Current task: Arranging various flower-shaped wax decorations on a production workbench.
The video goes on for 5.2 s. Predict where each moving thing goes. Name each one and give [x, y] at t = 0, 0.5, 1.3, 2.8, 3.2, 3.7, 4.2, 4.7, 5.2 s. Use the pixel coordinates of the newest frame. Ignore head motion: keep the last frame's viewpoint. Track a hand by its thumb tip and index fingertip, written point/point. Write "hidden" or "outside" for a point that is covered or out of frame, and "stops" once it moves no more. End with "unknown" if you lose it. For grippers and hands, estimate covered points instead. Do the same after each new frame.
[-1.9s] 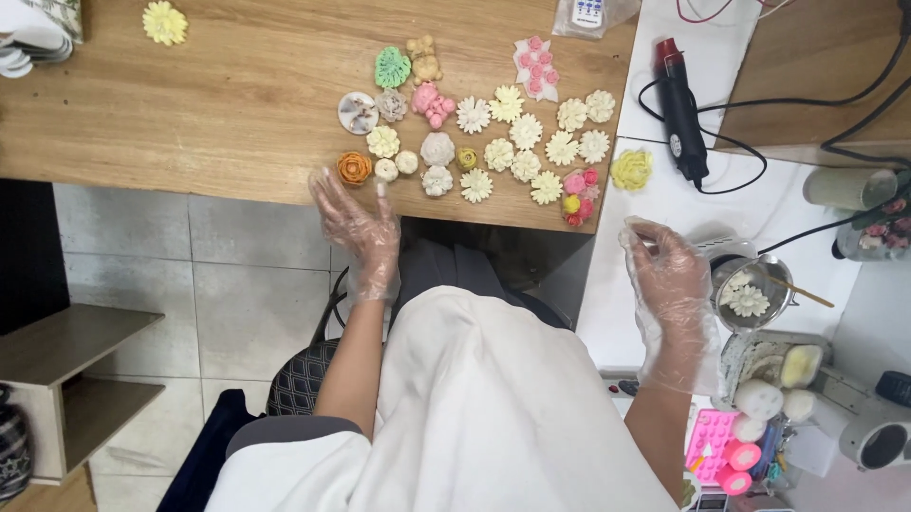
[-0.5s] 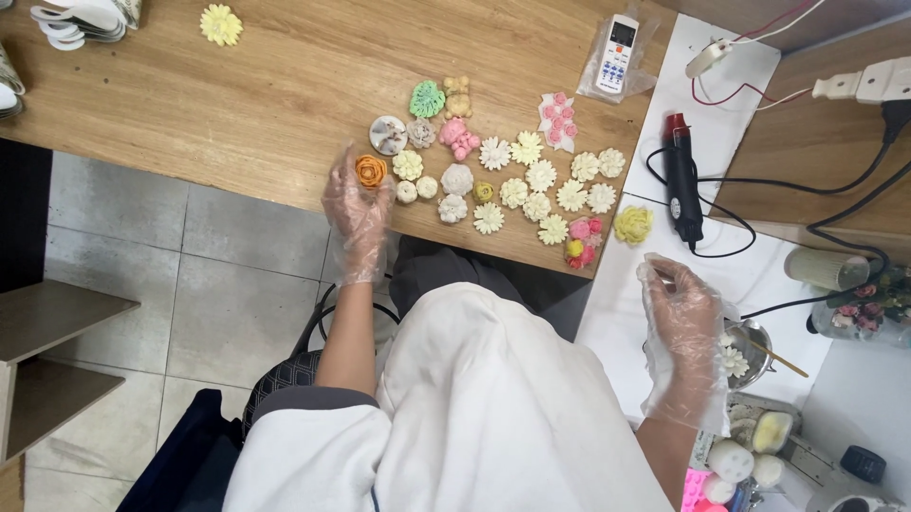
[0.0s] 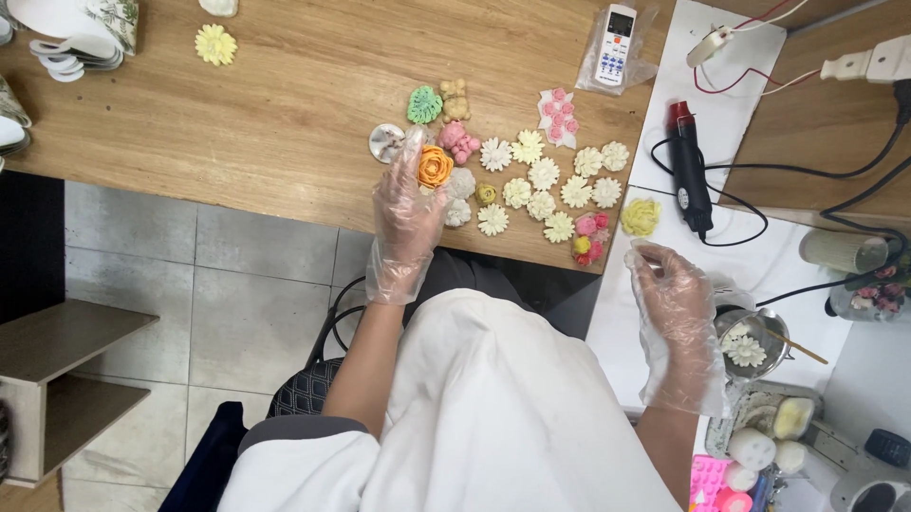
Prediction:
orange wax rose: [434, 166] [478, 176] [528, 101] [542, 117] stops
left hand: [443, 188]/[415, 138] [496, 191]/[467, 141] [536, 119]/[540, 64] [702, 436]/[710, 421] [707, 417]/[701, 402] [710, 435]/[687, 428] [600, 259]/[578, 292] [576, 215]/[548, 247] [603, 277]/[565, 285]
right hand: [631, 259]/[640, 248] [625, 266]/[632, 256] [631, 305]/[634, 292] [797, 324]/[791, 314] [806, 299]/[807, 292] [891, 327]/[892, 317] [858, 310]/[858, 298] [669, 266]/[673, 254] [708, 288]/[720, 275]

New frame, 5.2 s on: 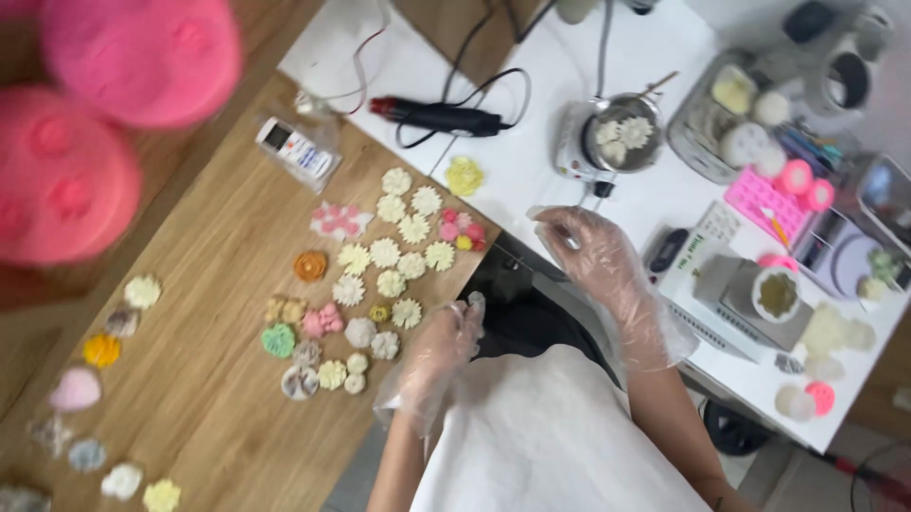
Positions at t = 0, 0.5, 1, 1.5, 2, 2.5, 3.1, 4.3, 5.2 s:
thin gold stirring spoon: [652, 88] [652, 88] [686, 103] [664, 118] [671, 125] [657, 166] [638, 186] [706, 166] [743, 132]
left hand: [479, 305]/[469, 331] [457, 321]/[451, 344] [499, 304]/[491, 322] [513, 307]/[509, 318] [490, 314]/[485, 328] [486, 312]/[478, 324] [480, 319]/[473, 336] [487, 281]/[466, 303] [509, 273]/[488, 295]
right hand: [542, 233]/[538, 215] [633, 224]/[633, 209] [699, 106]/[717, 89] [668, 86]/[677, 99] [678, 98]/[686, 105] [654, 127]/[654, 129] [648, 166]/[647, 177] [737, 160]/[720, 163] [751, 131]/[737, 130]

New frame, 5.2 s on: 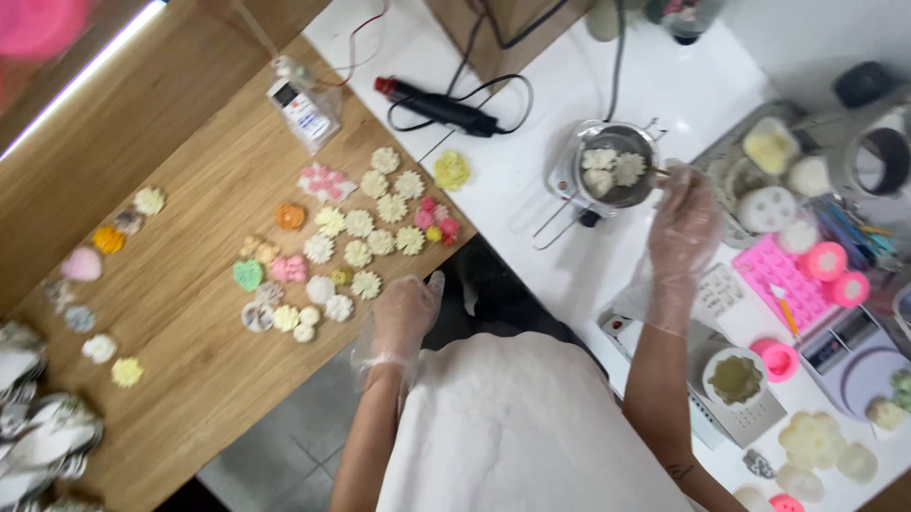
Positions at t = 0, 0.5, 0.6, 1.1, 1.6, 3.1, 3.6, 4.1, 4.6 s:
thin gold stirring spoon: [656, 171] [645, 188] [642, 188] [654, 193] [630, 199] [634, 195] [631, 208] [629, 222] [629, 222]
white wax daisy: [317, 247] [308, 244] [306, 243] [290, 238] [434, 222] [465, 261] [432, 285] [433, 292] [566, 269]
left hand: [435, 278]/[418, 296] [317, 257]/[284, 265] [312, 248]/[294, 238] [261, 253]/[296, 222] [399, 220]/[464, 203] [464, 286]/[462, 236] [444, 308]/[416, 251] [445, 331]/[415, 254] [484, 314]/[472, 256]
right hand: [684, 171]/[679, 170] [664, 184]/[656, 188] [657, 187]/[653, 185] [669, 190]/[662, 194] [660, 195]/[659, 198] [651, 190]/[668, 189] [581, 207]/[584, 201] [463, 293]/[450, 280] [564, 292]/[574, 263]

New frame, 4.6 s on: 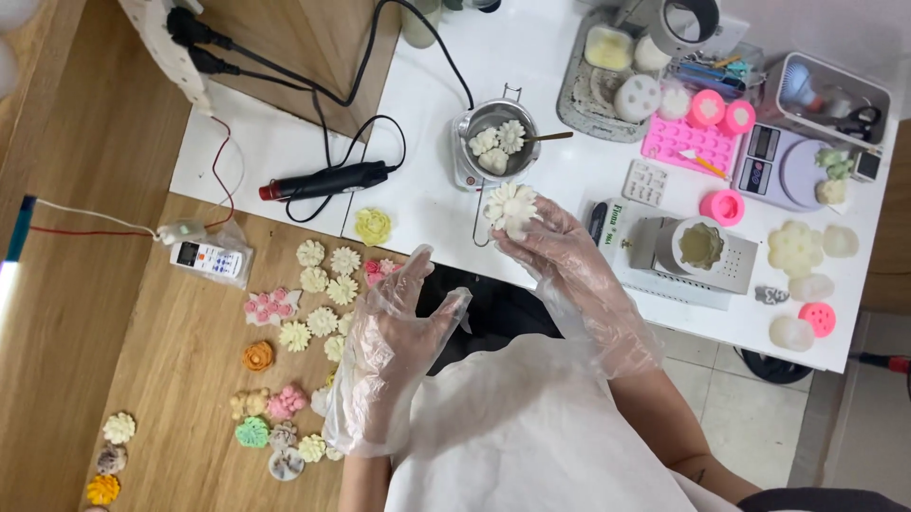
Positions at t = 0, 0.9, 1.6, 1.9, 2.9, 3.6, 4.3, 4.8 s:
thin gold stirring spoon: [547, 138] [547, 138] [547, 138] [557, 118] [553, 85] [569, 90] stops
white wax daisy: [511, 209] [536, 151] [520, 105] stops
left hand: [462, 296]/[419, 252] [453, 268]/[415, 240] [439, 276]/[400, 255] [445, 288]/[415, 270] [441, 301]/[421, 295] [407, 338]/[386, 333] [444, 320]/[435, 325] [514, 297]/[511, 287]
right hand: [522, 230]/[516, 199] [544, 157]/[544, 133] [579, 89]/[581, 70] [562, 102]/[575, 95] [568, 79]/[560, 75] [577, 39]/outside [366, 279]/[350, 258] [426, 211]/[417, 194]

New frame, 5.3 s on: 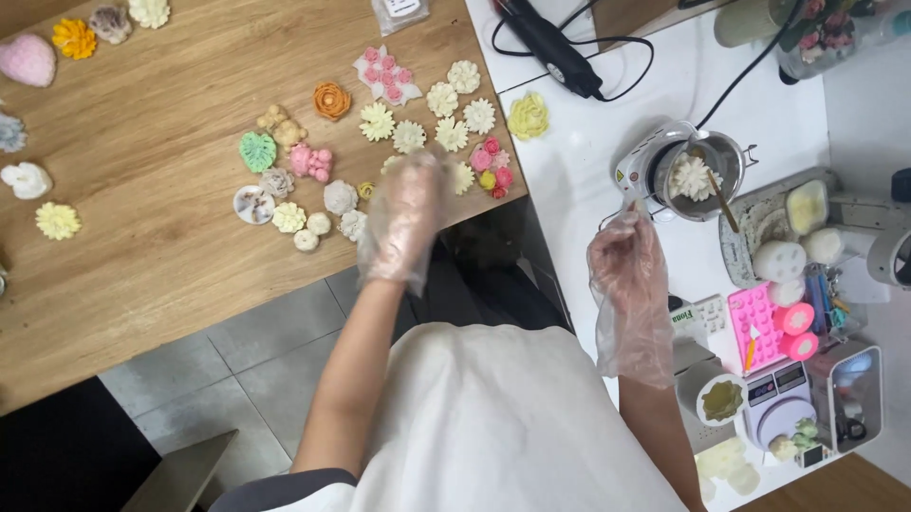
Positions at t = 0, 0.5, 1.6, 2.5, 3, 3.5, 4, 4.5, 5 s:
cream wax daisy: [408, 137] hidden [697, 165] [512, 146] [401, 132] [395, 126] [398, 123] [396, 94] [393, 87]
cream ruffled wax flower: [464, 77] [464, 77] [464, 77] [464, 77] [464, 77] [464, 77] [464, 77] [456, 69] [449, 61]
left hand: [394, 167]/[409, 144] [391, 127]/[383, 130] [691, 166]/[672, 153] [495, 156]/[493, 149] [395, 145]/[387, 135] [406, 148]/[381, 134] [411, 141]/[382, 128] [407, 108]/[360, 88] [409, 125]/[380, 106]
right hand: [639, 211]/[632, 205] [620, 249]/[611, 237] [665, 263]/[648, 253] [673, 267]/[661, 255] [571, 256]/[555, 244] [491, 157]/[495, 152] [462, 118]/[458, 78] [437, 107]/[417, 61] [435, 92]/[428, 43]

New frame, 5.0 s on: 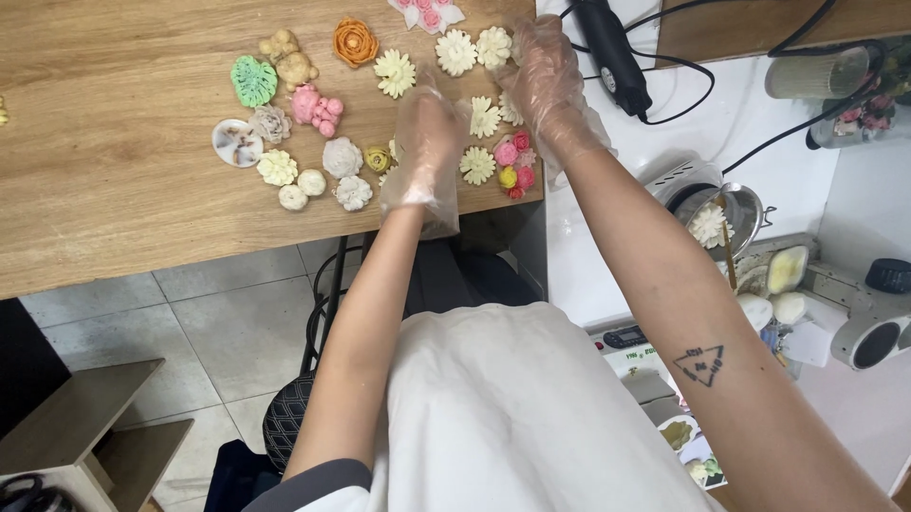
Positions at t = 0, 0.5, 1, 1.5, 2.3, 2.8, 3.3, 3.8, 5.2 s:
orange wax rose: [354, 41] [354, 41] [354, 41] [354, 41] [354, 41] [354, 41] [354, 41] [360, 37] [338, 3]
cream wax daisy: [483, 117] [478, 113] [478, 91] stops
cream wax daisy: [511, 110] [511, 110] [515, 104] [509, 110] [549, 165] [551, 202] [556, 214] [559, 219] [549, 225]
pale yellow wax daisy: [477, 165] [477, 165] [477, 165] [477, 165] hidden hidden [418, 105] hidden [375, 90]
left hand: [461, 103]/[430, 69] [473, 129]/[452, 87] [457, 100]/[446, 87] [391, 206]/[380, 188] [470, 171]/[490, 132] [491, 168]/[485, 152] [444, 126]/[398, 72] [365, 94]/[346, 49] [427, 167]/[396, 122]
right hand: [497, 73]/[509, 15] [537, 107]/[550, 83] [512, 125]/[533, 89] [498, 127]/[524, 93] [564, 177]/[568, 153] [570, 216]/[568, 192] [573, 230]/[569, 203] [577, 233]/[573, 208] [562, 237]/[561, 212]

